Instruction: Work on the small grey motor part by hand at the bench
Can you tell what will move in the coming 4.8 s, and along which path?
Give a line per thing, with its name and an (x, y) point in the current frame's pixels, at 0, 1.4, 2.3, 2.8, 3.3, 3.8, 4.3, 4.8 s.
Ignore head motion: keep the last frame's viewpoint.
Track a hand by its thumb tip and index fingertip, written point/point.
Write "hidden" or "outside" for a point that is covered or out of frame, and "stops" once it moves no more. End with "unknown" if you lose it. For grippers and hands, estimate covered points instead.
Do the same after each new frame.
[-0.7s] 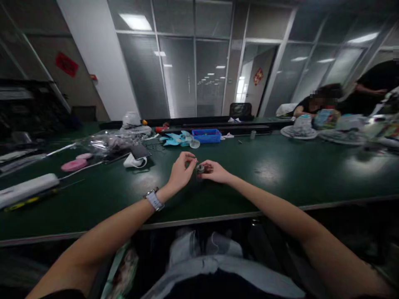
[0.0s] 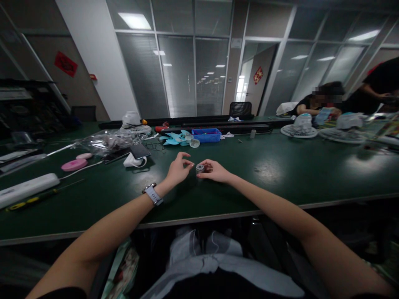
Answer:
left hand: (192, 165)/(190, 157) (200, 164)/(199, 157) (191, 166)/(198, 156) (198, 174)/(200, 159) (204, 174)/(201, 160) (201, 172)/(197, 160) (202, 176)/(196, 163) (206, 179)/(201, 166)
right hand: (198, 178)/(198, 168) (199, 178)/(200, 168) (201, 173)/(197, 166) (202, 167)/(202, 161) (200, 167)/(201, 158) (209, 174)/(208, 166) (210, 177)/(208, 170) (203, 164)/(206, 159)

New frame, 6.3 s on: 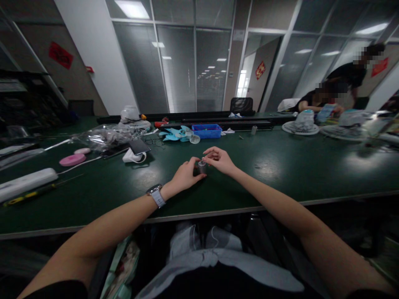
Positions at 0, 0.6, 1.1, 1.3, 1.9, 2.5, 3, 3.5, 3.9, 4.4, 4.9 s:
right hand: (202, 160)/(204, 154) (202, 161)/(203, 155) (206, 166)/(206, 162) (207, 170)/(205, 165) (207, 158)/(209, 154) (202, 162)/(202, 158) (204, 156)/(203, 154) (203, 161)/(203, 156) (201, 164)/(201, 158) (208, 169)/(207, 163) (211, 175)/(207, 166)

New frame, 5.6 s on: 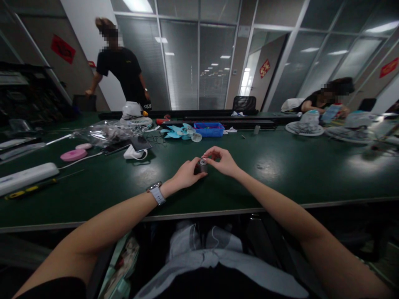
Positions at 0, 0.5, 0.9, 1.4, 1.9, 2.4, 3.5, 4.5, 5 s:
right hand: (204, 160)/(204, 156) (205, 157)/(201, 154) (206, 155)/(205, 153) (205, 158)/(205, 154) (204, 160)/(205, 153) (210, 168)/(208, 163) (205, 161)/(204, 155) (206, 157)/(206, 152) (206, 157)/(206, 154)

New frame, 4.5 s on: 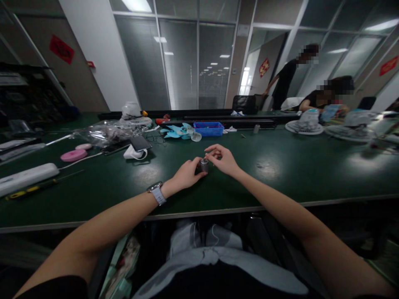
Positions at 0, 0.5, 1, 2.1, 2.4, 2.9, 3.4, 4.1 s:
right hand: (206, 156)/(206, 152) (206, 156)/(206, 153) (206, 156)/(206, 153) (204, 161)/(204, 155) (205, 158)/(205, 154) (209, 162)/(208, 159) (208, 170)/(206, 163) (205, 159)/(206, 155)

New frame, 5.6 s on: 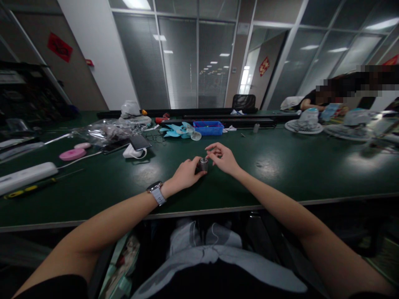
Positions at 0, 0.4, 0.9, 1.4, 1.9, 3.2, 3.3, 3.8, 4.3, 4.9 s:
right hand: (207, 153)/(206, 150) (205, 156)/(205, 151) (204, 156)/(203, 153) (203, 157)/(203, 154) (203, 159)/(202, 155) (204, 157)/(205, 151) (207, 154)/(208, 149) (210, 167)/(206, 162) (210, 165)/(207, 161) (204, 159)/(206, 156)

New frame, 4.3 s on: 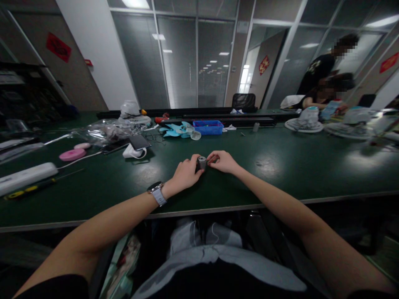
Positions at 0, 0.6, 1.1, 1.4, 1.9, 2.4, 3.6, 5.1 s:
left hand: (202, 170)/(201, 157) (204, 171)/(203, 159) (204, 172)/(202, 159) (203, 167)/(204, 155) (203, 160)/(205, 155) (203, 158)/(201, 153) (195, 156)/(194, 149) (205, 159)/(204, 155)
right hand: (210, 165)/(207, 161) (204, 159)/(206, 156) (205, 158)/(206, 157) (204, 157)/(204, 155) (207, 169)/(200, 158) (202, 173)/(200, 164) (202, 169)/(201, 160) (202, 173)/(201, 165)

